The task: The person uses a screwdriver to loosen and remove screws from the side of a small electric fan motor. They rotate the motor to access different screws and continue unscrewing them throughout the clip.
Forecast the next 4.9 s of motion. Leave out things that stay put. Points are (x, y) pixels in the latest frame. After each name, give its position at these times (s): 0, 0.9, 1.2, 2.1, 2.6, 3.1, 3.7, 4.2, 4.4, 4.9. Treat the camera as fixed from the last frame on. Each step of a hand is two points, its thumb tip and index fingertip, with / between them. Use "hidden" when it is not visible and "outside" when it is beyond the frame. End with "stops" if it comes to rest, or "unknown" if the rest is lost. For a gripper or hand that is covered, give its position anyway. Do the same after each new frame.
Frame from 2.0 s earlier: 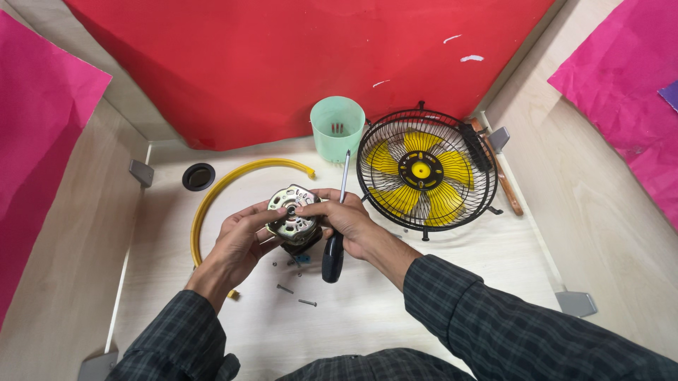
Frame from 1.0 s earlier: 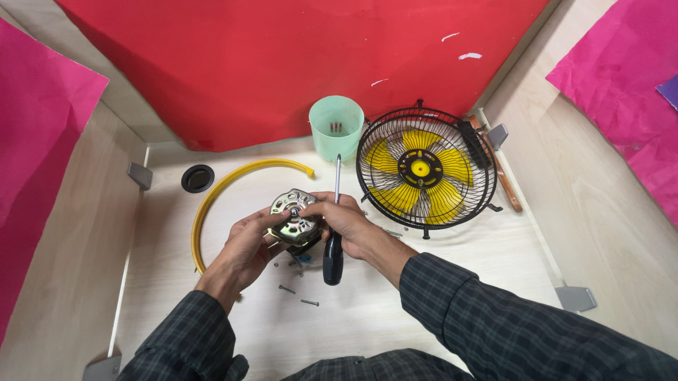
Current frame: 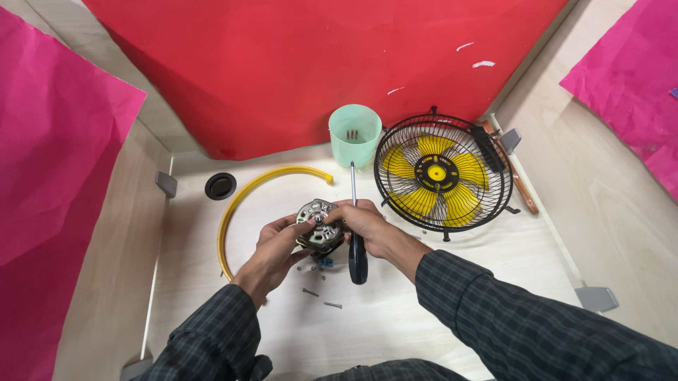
black-handled Phillips screwdriver: (356, 232) (354, 232) (356, 234) (354, 232) (355, 231) (358, 239) (376, 250) (374, 251) (374, 253) (370, 247)
left hand: (312, 222)/(313, 220) (309, 225)/(300, 211) (309, 224)/(301, 210) (308, 224)/(298, 210) (308, 227)/(300, 214) (301, 222)/(301, 215) (311, 223)/(297, 201) (335, 252)/(311, 211) (334, 253)/(314, 212) (326, 258)/(316, 213)
right hand: (327, 218)/(324, 212) (323, 220)/(322, 215) (325, 220)/(322, 216) (322, 221)/(325, 210) (323, 223)/(325, 212) (333, 218)/(327, 207) (349, 245)/(346, 231) (342, 246)/(341, 234) (343, 248)/(343, 236) (357, 244)/(340, 230)

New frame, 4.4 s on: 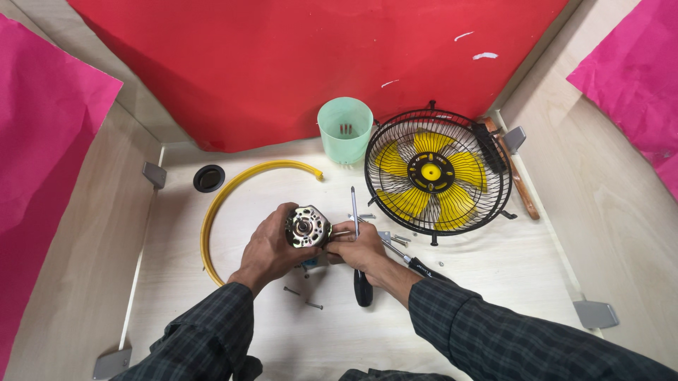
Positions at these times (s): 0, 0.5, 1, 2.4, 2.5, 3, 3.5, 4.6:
black-handled Phillips screwdriver: (359, 254) (355, 248) (355, 249) (354, 239) (354, 239) (353, 242) (352, 251) (357, 252)
left hand: (317, 253)/(298, 210) (308, 259)/(300, 212) (315, 261)/(301, 210) (317, 263)/(293, 215) (316, 263)/(292, 216) (319, 258)/(289, 224) (316, 258)/(289, 219) (301, 261)/(288, 212)
right hand: (327, 249)/(328, 236) (342, 245)/(326, 229) (324, 227)/(325, 228) (318, 231)/(323, 224) (318, 231)/(323, 224) (318, 228)/(330, 224) (320, 230)/(326, 234) (341, 242)/(328, 232)

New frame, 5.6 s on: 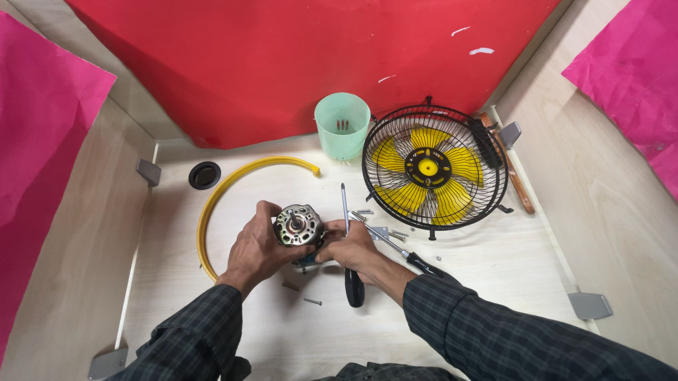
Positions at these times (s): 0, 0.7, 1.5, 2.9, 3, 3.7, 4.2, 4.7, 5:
black-handled Phillips screwdriver: (350, 253) (345, 261) (348, 258) (347, 255) (347, 256) (353, 258) (344, 252) (357, 261) (364, 263)
left hand: (309, 251)/(278, 215) (309, 250)/(280, 219) (312, 250)/(279, 226) (298, 258)/(262, 224) (284, 237)/(271, 234) (278, 233)/(269, 249) (276, 232)/(274, 244) (282, 271)/(278, 257) (280, 267)/(278, 258)
right hand: (319, 260)/(319, 233) (315, 271)/(318, 231) (316, 258)/(321, 235) (307, 234)/(317, 239) (307, 235)/(311, 243) (312, 232)/(322, 249) (307, 227)/(312, 239) (332, 243)/(329, 247) (338, 251)/(337, 252)

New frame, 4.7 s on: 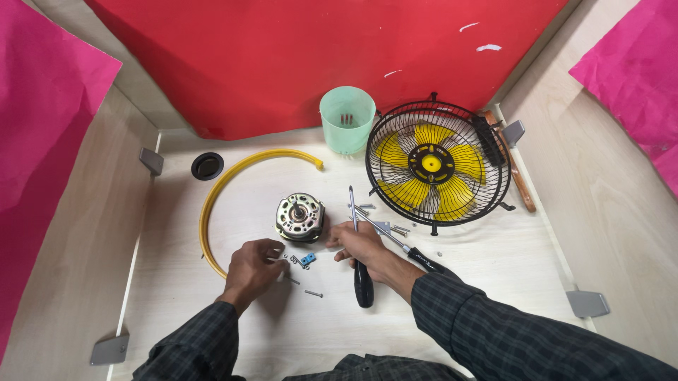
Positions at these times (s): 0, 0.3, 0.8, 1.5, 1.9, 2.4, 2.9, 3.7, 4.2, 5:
black-handled Phillips screwdriver: (359, 254) (366, 256) (359, 263) (352, 260) (359, 251) (356, 249) (355, 253) (343, 241) (352, 244) (358, 249)
long silver screw: hidden hidden (324, 252) (322, 259) (319, 237) (316, 240) hidden hidden (316, 218) (318, 226)
left hand: (283, 262)/(279, 248) (282, 258)/(279, 249) (296, 264)/(294, 260) (308, 259)/(309, 254) (291, 224)/(266, 238) (296, 226)/(276, 236) (294, 224)/(289, 243) (299, 205)/(270, 214) (304, 207)/(282, 204) (290, 265)/(289, 256)
right hand: (334, 236)/(331, 239) (340, 243)/(339, 244) (328, 258)/(328, 254) (317, 249)/(317, 252) (327, 234)/(325, 235) (322, 236)/(323, 236) (318, 239)/(334, 232) (315, 220)/(311, 223) (324, 221)/(320, 231) (329, 228)/(329, 231)

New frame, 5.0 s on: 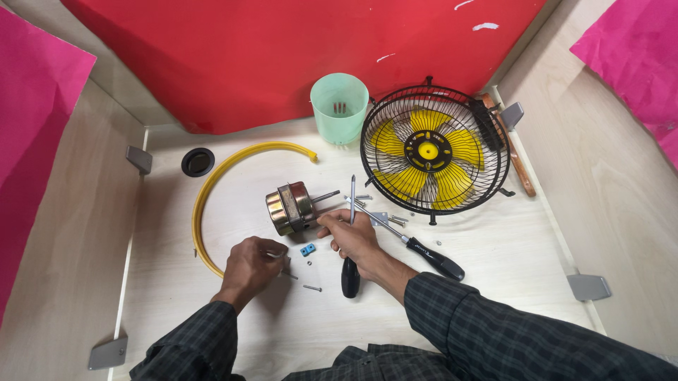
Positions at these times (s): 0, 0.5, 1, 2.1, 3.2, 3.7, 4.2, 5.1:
black-handled Phillips screwdriver: (352, 243) (350, 236) (336, 231) stops
left hand: (284, 261)/(282, 252) (281, 249)/(280, 246) (286, 233)/(281, 227) (282, 227)/(276, 221) (280, 232)/(267, 221) (279, 227)/(270, 224) (271, 231)/(277, 228) (277, 229)/(278, 231)
right hand: (321, 222)/(322, 226) (313, 222)/(315, 222) (292, 225)/(304, 224) stops

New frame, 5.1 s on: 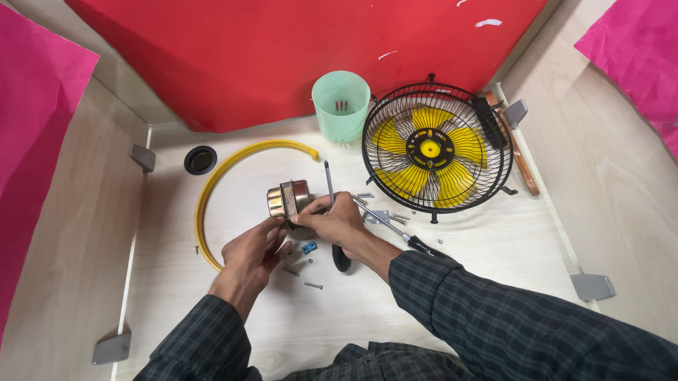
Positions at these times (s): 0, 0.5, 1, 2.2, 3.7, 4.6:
black-handled Phillips screwdriver: (336, 222) (335, 223) (337, 223) (337, 223) (338, 223) (364, 218)
right hand: (294, 222)/(303, 222) (294, 222)/(305, 222) (294, 221)/(305, 222) (295, 222)/(304, 223) (297, 220)/(306, 222) (370, 227)/(342, 211)

